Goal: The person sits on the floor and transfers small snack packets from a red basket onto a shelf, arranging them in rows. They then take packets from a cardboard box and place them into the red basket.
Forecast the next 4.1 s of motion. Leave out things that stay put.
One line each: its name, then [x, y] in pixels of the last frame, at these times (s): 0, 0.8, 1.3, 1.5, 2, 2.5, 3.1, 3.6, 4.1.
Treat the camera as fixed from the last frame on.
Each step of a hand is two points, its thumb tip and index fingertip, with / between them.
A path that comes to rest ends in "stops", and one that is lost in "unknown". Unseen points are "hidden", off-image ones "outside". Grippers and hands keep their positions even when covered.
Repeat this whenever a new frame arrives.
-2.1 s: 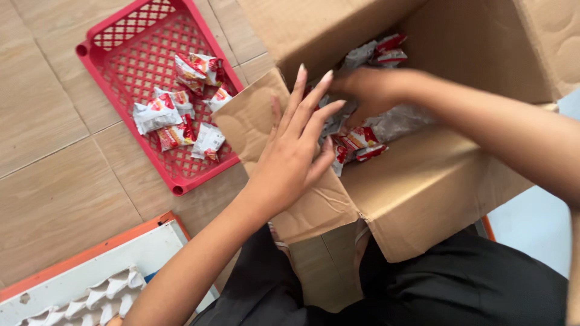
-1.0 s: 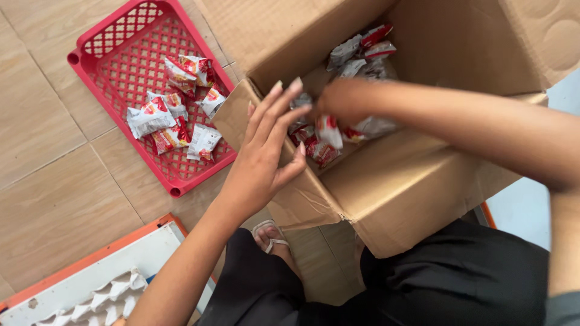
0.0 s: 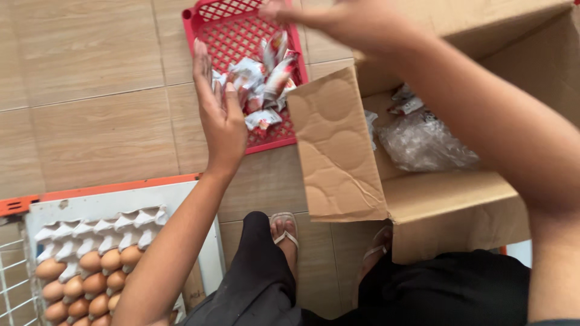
bunch of red and white snack packets: [406, 100] [409, 100] [416, 99] [433, 100] [275, 37] [255, 78] stops
left hand: [227, 83]/[199, 47] [375, 148]/[376, 136] [377, 149]/[370, 132] [373, 154]/[376, 119] [215, 54]/[224, 28] [355, 112]/[359, 66] [386, 150]/[397, 86] [387, 143]/[405, 84] [387, 141]/[404, 84]
right hand: [274, 16]/outside [412, 121]/[419, 79] [423, 109]/[419, 82] [456, 113]/[444, 82] [276, 64]/[277, 18] [441, 69]/[430, 72] [426, 116]/[417, 111] [362, 144]/[365, 111] [362, 163]/[366, 117]

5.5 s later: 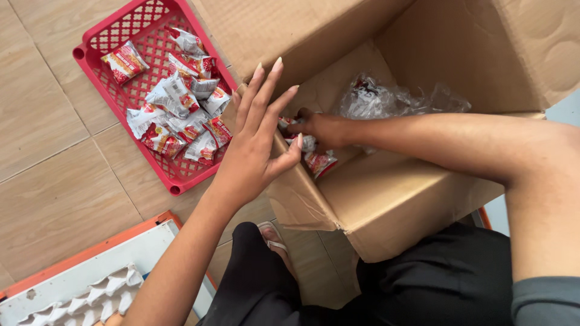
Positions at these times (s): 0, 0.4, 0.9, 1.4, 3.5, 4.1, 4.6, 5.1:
brown cardboard box: [385, 109] [385, 109] [385, 109] [385, 109] [385, 109] [387, 115] [374, 106] [374, 105]
bunch of red and white snack packets: [306, 145] [316, 140] [332, 56] [123, 62] [139, 69] hidden hidden hidden
left hand: [301, 143]/[294, 89] [295, 152]/[280, 95] [194, 140]/[204, 89] [114, 109]/[112, 85] [198, 110]/[203, 96] [199, 106]/[201, 69] [335, 145]/[316, 83] [296, 97]/[213, 35]
right hand: [318, 153]/[284, 130] [330, 145]/[294, 115] [350, 82]/[332, 18] [132, 50]/[129, 20] [518, 5]/[522, 0] outside [492, 143]/[466, 127] [532, 108]/[523, 81]

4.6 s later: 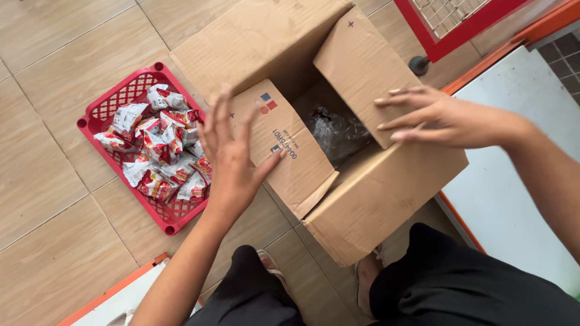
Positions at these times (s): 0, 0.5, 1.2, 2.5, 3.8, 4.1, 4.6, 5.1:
red plastic basket: [156, 147] [156, 147] [156, 147] [156, 147] [156, 147] [156, 147] [156, 147] [170, 142]
brown cardboard box: [322, 127] [320, 126] [309, 106] [358, 75] hidden [344, 85] stops
left hand: [283, 154]/[256, 103] [246, 119]/[178, 81] [204, 118]/[198, 94] [314, 93]/[297, 50] [194, 120]/[167, 99] [92, 193]/[100, 183] [133, 191]/[129, 184] [140, 186]/[137, 181]
right hand: [403, 136]/[387, 129] [424, 105]/[417, 89] [503, 49]/[483, 46] [430, 77]/[437, 49] unknown

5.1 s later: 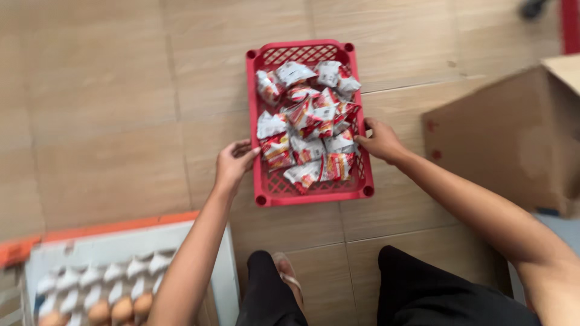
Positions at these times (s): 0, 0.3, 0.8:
red plastic basket: [308, 123] [366, 101] outside
left hand: [256, 149]/[251, 142] [278, 136]/[270, 124] outside
right hand: [355, 139]/[359, 125] [453, 140]/[459, 113] outside

